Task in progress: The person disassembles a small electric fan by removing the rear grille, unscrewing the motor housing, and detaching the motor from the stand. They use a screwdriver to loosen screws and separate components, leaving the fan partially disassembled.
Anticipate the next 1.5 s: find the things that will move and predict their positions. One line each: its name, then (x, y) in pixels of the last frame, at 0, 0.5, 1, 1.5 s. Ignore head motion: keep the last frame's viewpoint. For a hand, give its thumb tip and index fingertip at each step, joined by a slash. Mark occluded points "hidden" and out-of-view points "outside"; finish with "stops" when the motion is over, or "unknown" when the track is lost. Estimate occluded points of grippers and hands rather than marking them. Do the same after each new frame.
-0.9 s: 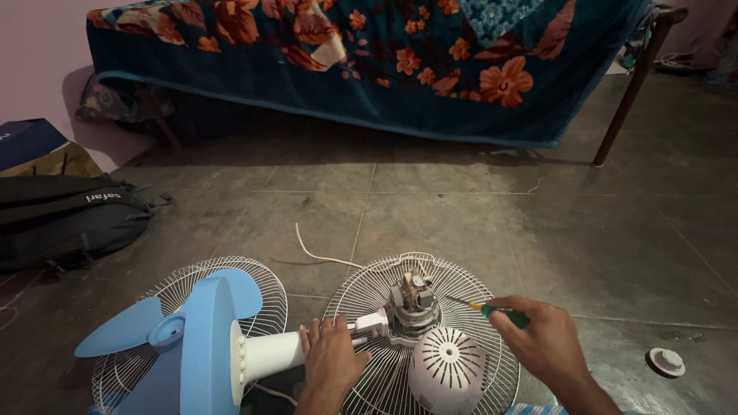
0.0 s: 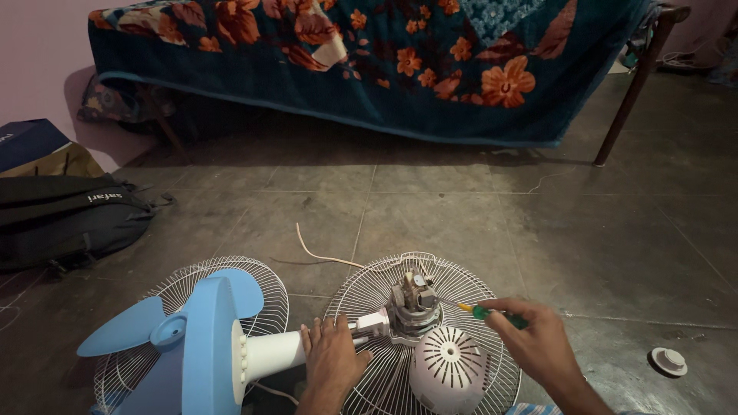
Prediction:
green-handled screwdriver: (480, 312) (491, 309) (480, 324) (509, 318)
right hand: (490, 315)/(485, 309) (503, 316)/(499, 308) (489, 330)/(484, 320) (508, 328)/(515, 313)

